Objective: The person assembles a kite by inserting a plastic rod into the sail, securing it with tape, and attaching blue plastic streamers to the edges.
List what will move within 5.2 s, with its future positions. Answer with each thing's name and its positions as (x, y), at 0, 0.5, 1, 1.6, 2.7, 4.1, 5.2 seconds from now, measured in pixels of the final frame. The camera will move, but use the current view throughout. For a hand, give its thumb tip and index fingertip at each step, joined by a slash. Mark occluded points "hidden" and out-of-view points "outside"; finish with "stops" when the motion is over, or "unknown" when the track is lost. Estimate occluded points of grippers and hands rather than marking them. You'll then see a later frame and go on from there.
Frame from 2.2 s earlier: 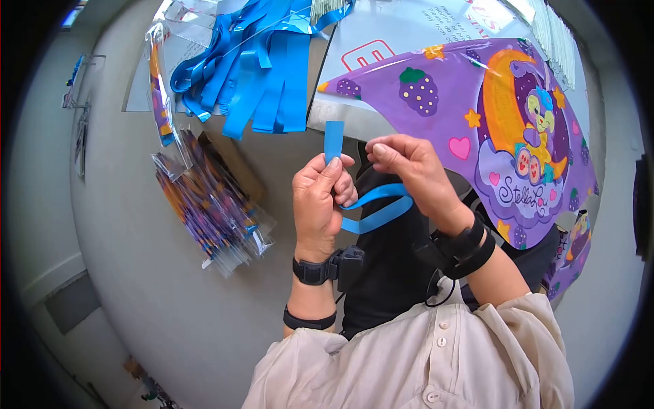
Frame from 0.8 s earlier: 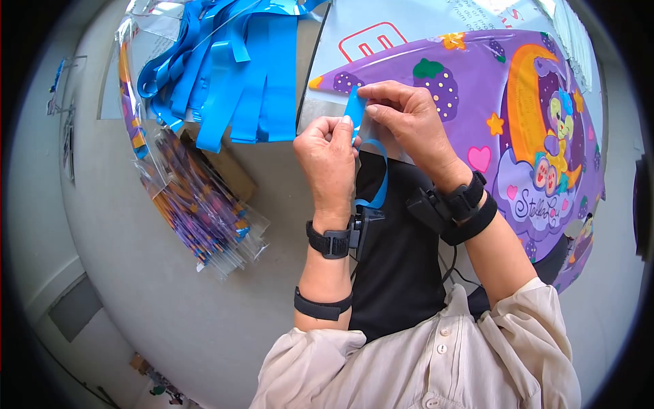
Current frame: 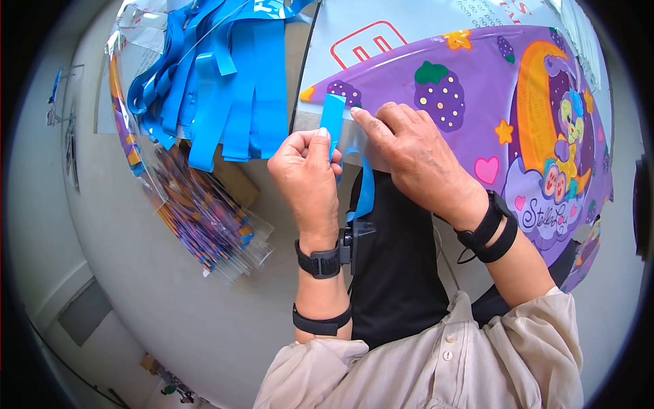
blue plastic streamer: (366, 189) (370, 190) (372, 190) (361, 189) (327, 138) (331, 148) (347, 151)
left hand: (322, 129)/(330, 137) (333, 126)/(339, 135) (333, 126)/(341, 139) (328, 149)/(329, 156) unknown
right hand: (386, 146)/(363, 115) (379, 145)/(358, 111) (377, 147)/(358, 109) (375, 141)/(357, 104) (376, 141)/(368, 107) (373, 141)/(366, 116) (376, 132)/(366, 98)

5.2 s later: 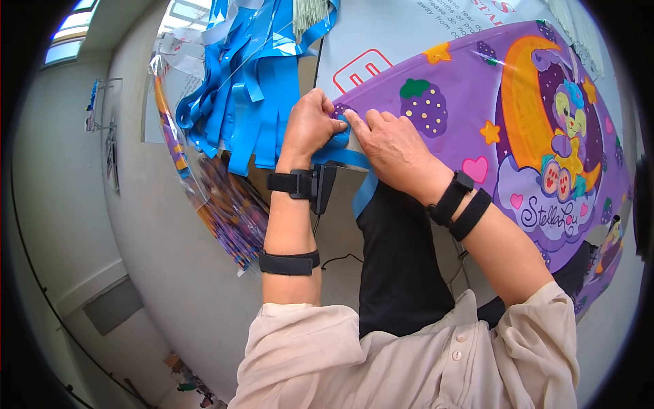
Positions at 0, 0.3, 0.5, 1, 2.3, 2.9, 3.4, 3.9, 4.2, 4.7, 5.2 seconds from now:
blue plastic streamer: (353, 160) (368, 158) stops
blue plastic streamer: (322, 26) (322, 26) (322, 26) (322, 26) outside (443, 164) (516, 358) (555, 365) (570, 358) (570, 368) (568, 346)
left hand: (342, 121)/(327, 113) (328, 107)/(316, 94) (346, 116)/(328, 104) (333, 104)/(322, 100) (330, 23)/(321, 22) (361, 348)/(363, 337) (545, 280)/(528, 295) (573, 328)/(562, 336) (586, 326)/(574, 336) (591, 328)/(586, 330) (591, 320)/(587, 309)
right hand: (367, 142)/(357, 116) (385, 136)/(369, 105) (449, 156)/(438, 132) (481, 179)/(486, 146) (463, 171)/(469, 126) (435, 31)/(405, 33) (527, 310)/(507, 314) (560, 340)/(550, 345) (571, 337)/(561, 344) (586, 341)/(582, 341) (573, 326)/(572, 319)

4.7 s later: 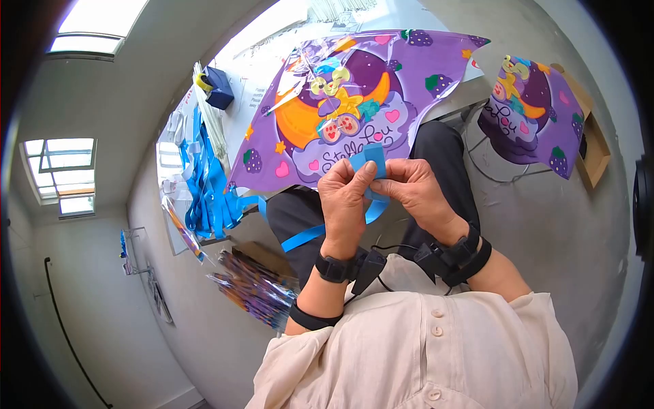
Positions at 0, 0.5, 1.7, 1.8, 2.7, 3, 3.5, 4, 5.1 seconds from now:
purple cartoon kite: (342, 102) (342, 102) (342, 102) (342, 102) (342, 102) (342, 102) (304, 123) (312, 114) (312, 114)
blue plastic streamer: (374, 210) (345, 197) (510, 169) (511, 172) (409, 127) (452, 121) (471, 113) (425, 92) (441, 84)
left hand: (368, 162)/(367, 170) (332, 162)/(333, 161) (217, 153)/(203, 144) (239, 149)/(230, 137) (198, 178)/(196, 174) (316, 99)/(316, 75) (368, 98)/(367, 70) (413, 90)/(413, 93) (416, 89)/(414, 88)
right hand: (374, 174)/(372, 179) (347, 183)/(340, 180) (632, 179)/(628, 172) unknown

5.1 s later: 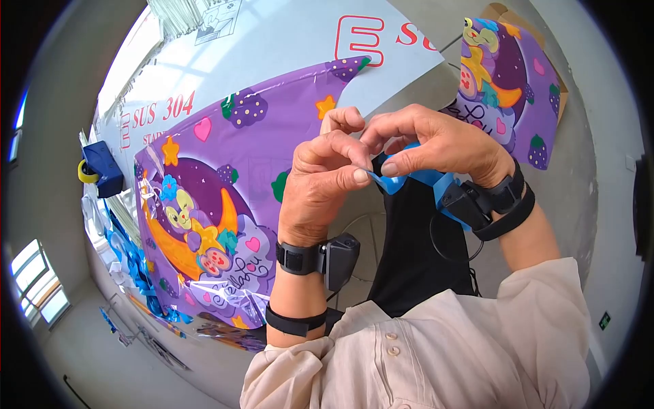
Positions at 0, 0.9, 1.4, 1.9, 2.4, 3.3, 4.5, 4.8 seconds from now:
blue plastic streamer: (424, 176) (368, 182) (418, 173) (465, 172) (460, 160) (448, 156) stops
left hand: (366, 174)/(359, 162) (361, 182)/(353, 167) (311, 83)/(305, 59) (334, 114)/(335, 87) (323, 118)/(331, 92) (319, 124)/(341, 93) stops
right hand: (384, 174)/(365, 160) (374, 175)/(356, 174) (386, 136)/(381, 140) (379, 100)/(380, 110) (366, 92)/(368, 107) (364, 92)/(365, 110) (377, 111)/(365, 91) (374, 117)/(364, 95)

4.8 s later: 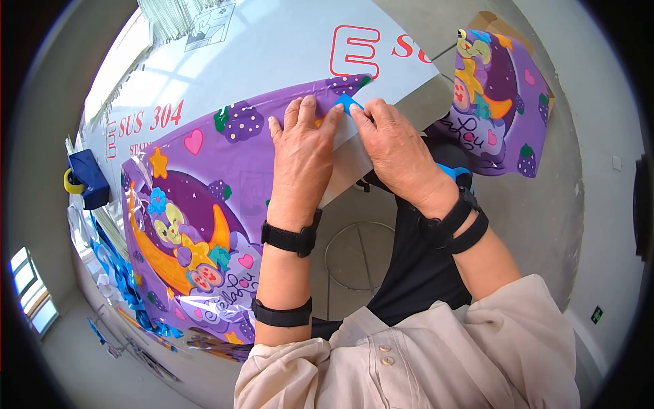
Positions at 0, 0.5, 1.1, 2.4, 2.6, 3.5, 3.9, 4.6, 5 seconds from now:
purple cartoon kite: (202, 233) (203, 232) (203, 231) (230, 226) stops
blue plastic streamer: (450, 171) (453, 174) (446, 174) (348, 102) (349, 100) (347, 101) (348, 101) (347, 101) (440, 173)
left hand: (314, 138)/(337, 105) (313, 139)/(339, 105) (314, 139)/(340, 103) (83, 200)/(82, 203) (82, 200)/(82, 203) (88, 205)/(91, 208) (89, 204)/(91, 207) (98, 194)/(102, 198) (154, 113)/(153, 114)
right hand: (371, 132)/(361, 109) (367, 137)/(359, 111) (363, 139)/(359, 112) (366, 148)/(334, 109) (368, 148)/(335, 108) (366, 149)/(333, 108) (366, 148)/(334, 107) (368, 146)/(335, 106) (365, 142)/(350, 111)

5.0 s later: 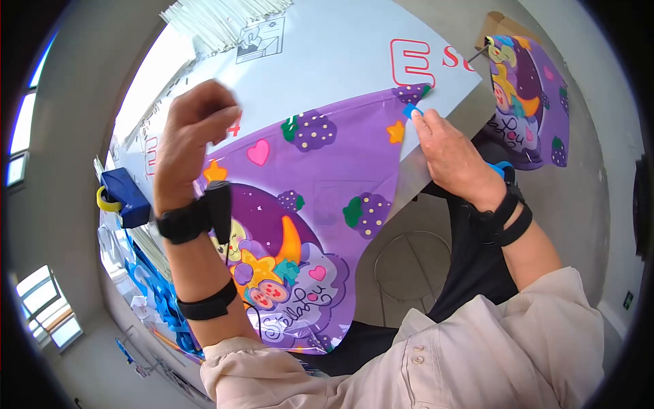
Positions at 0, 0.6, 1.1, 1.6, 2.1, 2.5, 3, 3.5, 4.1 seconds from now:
purple cartoon kite: (281, 235) (281, 235) (281, 235) (281, 235) (226, 243) (255, 240) (268, 229) (285, 219) (259, 211)
blue plastic streamer: (499, 169) (495, 171) (494, 171) (499, 171) (501, 167) (466, 174) (468, 177) (465, 171) (444, 211)
left hand: (233, 114)/(231, 115) (405, 103)/(403, 98) (401, 97)/(400, 93) (401, 101)/(390, 82) (383, 98)/(373, 87) (350, 258)/(341, 258) (210, 313)/(206, 310) (178, 216)/(166, 210) (131, 322)/(120, 309)
right hand: (436, 146)/(421, 118) (428, 141)/(427, 123) (428, 141)/(428, 128) (431, 139)/(430, 124) (434, 141)/(419, 105) (433, 134)/(406, 97) (400, 116)/(393, 91) (376, 107)/(371, 95) (414, 108)/(414, 96)

